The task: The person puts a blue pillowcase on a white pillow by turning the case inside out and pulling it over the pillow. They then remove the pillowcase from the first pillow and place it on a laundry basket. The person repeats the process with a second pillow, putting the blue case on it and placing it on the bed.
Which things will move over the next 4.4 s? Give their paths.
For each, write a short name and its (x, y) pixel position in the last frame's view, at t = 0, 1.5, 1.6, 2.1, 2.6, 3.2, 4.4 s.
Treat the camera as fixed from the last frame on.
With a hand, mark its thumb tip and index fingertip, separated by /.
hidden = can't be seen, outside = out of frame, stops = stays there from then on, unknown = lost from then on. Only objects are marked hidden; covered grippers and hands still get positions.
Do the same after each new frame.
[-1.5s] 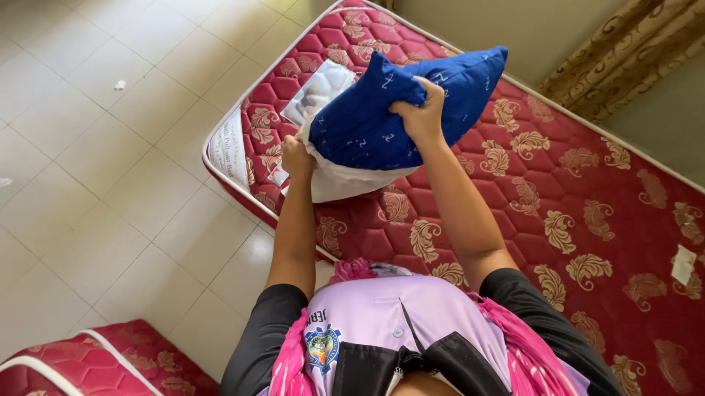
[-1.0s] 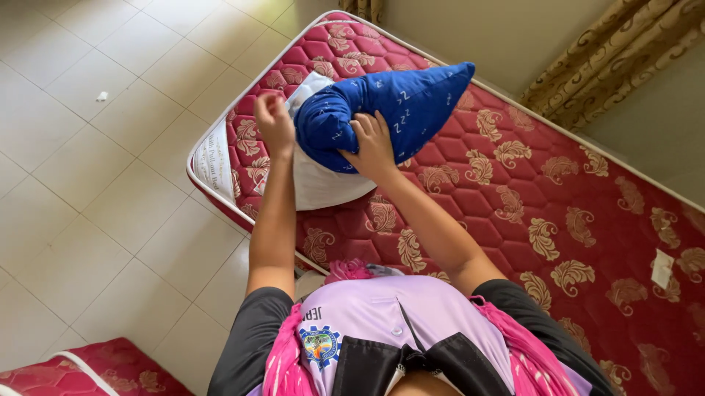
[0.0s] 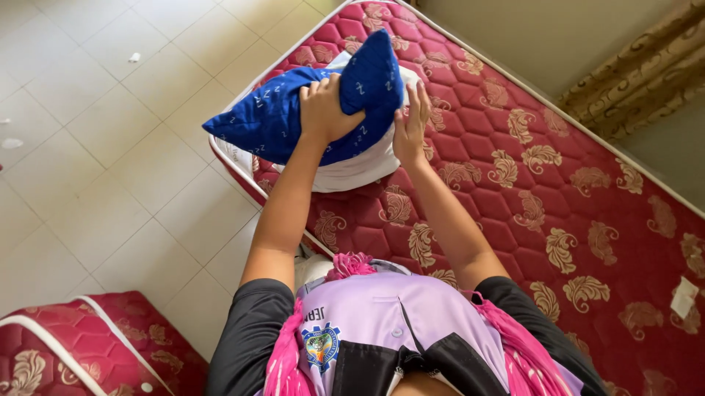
left hand: (362, 112)/(337, 82) (363, 122)/(339, 91) (364, 123)/(339, 91) (363, 123)/(338, 92) (361, 125)/(336, 93) stops
right hand: (398, 113)/(408, 86) (388, 131)/(391, 108) (389, 133)/(391, 109) (389, 129)/(392, 104) (386, 133)/(389, 108) stops

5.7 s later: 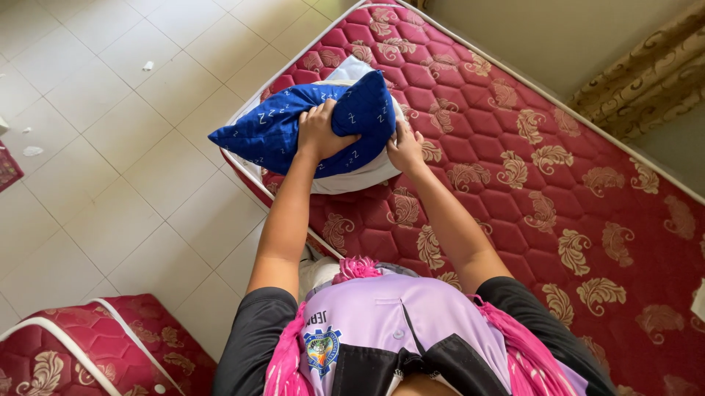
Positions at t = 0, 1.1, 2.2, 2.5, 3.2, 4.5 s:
blue pillow with Z pattern: (316, 129) (378, 131) (324, 169) (328, 176) (293, 183) (317, 163)
white pillowcase: (363, 174) (464, 145) (425, 147) (419, 152) (391, 121) (410, 144)
left hand: (359, 138)/(336, 109) (360, 124)/(352, 91) (351, 187)/(337, 133) (353, 192)/(333, 164) (298, 176)/(276, 154) (310, 189)/(311, 154)
right hand: (390, 136)/(397, 115) (439, 84)/(441, 82) (365, 147)/(365, 144) (376, 156)/(372, 162) (338, 118)/(350, 109) (372, 158)/(367, 141)

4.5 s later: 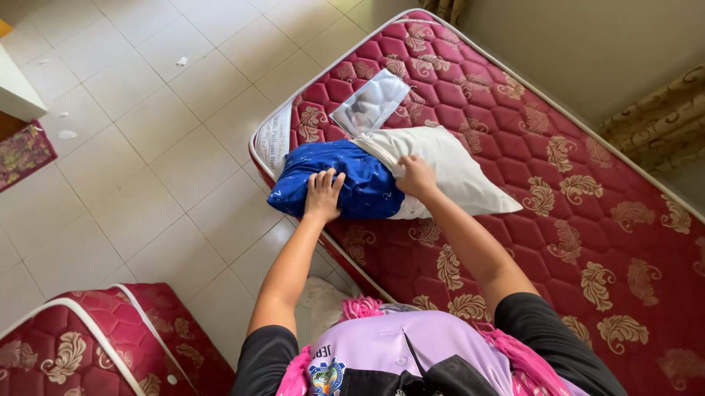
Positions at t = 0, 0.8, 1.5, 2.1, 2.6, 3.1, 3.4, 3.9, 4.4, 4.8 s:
blue pillow with Z pattern: (347, 181) (344, 209) (293, 201) (223, 212) (82, 173) (84, 178) (65, 154) (3, 163) outside outside
white pillowcase: (441, 171) (431, 188) (387, 141) (283, 129) (157, 94) (175, 112) (123, 73) (80, 88) (35, 141) (50, 163)
left hand: (338, 206)/(343, 174) (343, 202)/(331, 182) (298, 158)/(277, 128) (210, 143)/(204, 148) (124, 116)/(112, 119) (93, 115)/(81, 114) (74, 110)/(60, 118) outside outside outside
right hand: (402, 181)/(398, 164) (386, 174)/(377, 164) (341, 166)/(325, 160) (251, 160)/(259, 157) (137, 125)/(103, 100) (133, 105)/(120, 94) (105, 79)/(90, 69) (50, 78)/(31, 75) outside outside

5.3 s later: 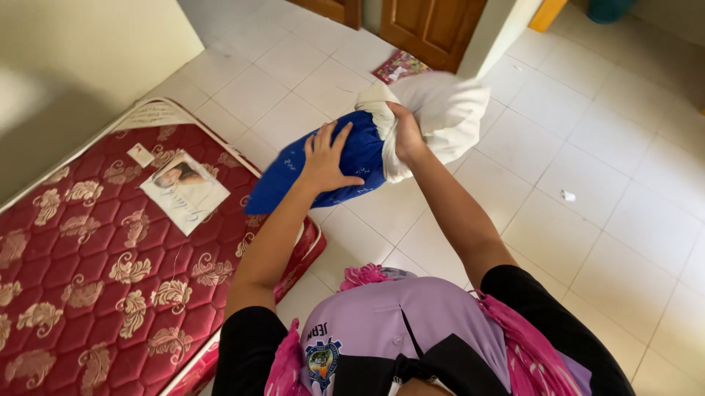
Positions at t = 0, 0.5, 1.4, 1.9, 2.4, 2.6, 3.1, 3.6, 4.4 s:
blue pillow with Z pattern: (325, 163) (296, 187) (294, 270) (272, 340) (202, 370) outside outside outside outside
white pillowcase: (430, 119) (400, 129) (335, 162) (305, 190) (177, 252) (157, 263) (107, 338) (51, 386) outside
left hand: (363, 181)/(350, 124) (319, 160)/(315, 144) (301, 229)/(294, 215) (286, 295)/(277, 279) (220, 355)/(161, 378) outside outside outside outside
right hand: (388, 102)/(370, 102) (360, 121)/(366, 114) (288, 193)/(275, 177) (236, 249)/(237, 244) (148, 344)/(152, 360) (135, 361)/(136, 380) outside outside outside

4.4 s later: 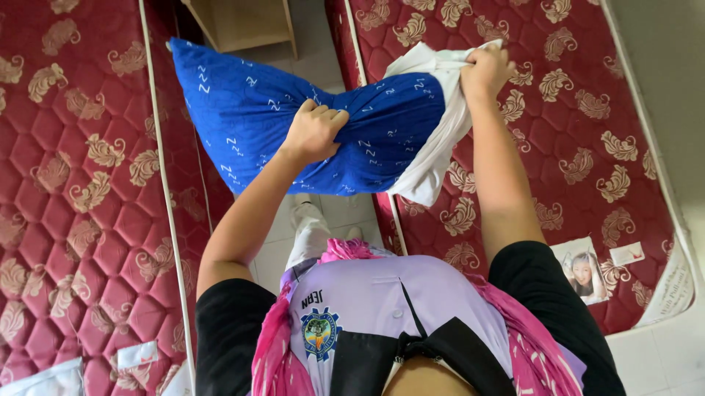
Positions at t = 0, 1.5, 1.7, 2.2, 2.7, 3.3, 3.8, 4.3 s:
blue pillow with Z pattern: (314, 130) (212, 25) (227, 17) outside outside outside outside outside
white pillowcase: (443, 110) (359, 37) (372, 44) (433, 42) (481, 37) (477, 42) stops
left hand: (336, 145)/(341, 124) (216, 47)/(209, 20) (228, 37)/(222, 13) outside outside outside outside outside
right hand: (468, 64)/(466, 63) outside outside outside (550, 3)/outside outside outside outside

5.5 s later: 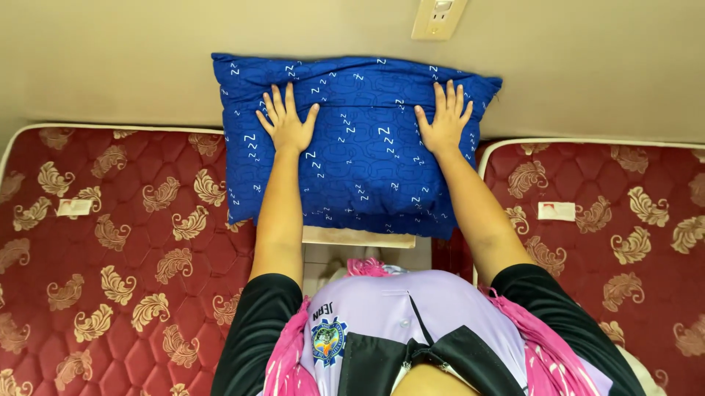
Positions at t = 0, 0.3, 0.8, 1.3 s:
blue pillow with Z pattern: (355, 137) (349, 141) (341, 142) (334, 145)
left hand: (318, 107)/(288, 83) (319, 109)/(288, 85) (308, 106)/(285, 76) (387, 159)/(389, 131)
right hand: (417, 108)/(438, 83) (416, 110)/(438, 85) (438, 115)/(459, 92) (486, 213)/(503, 197)

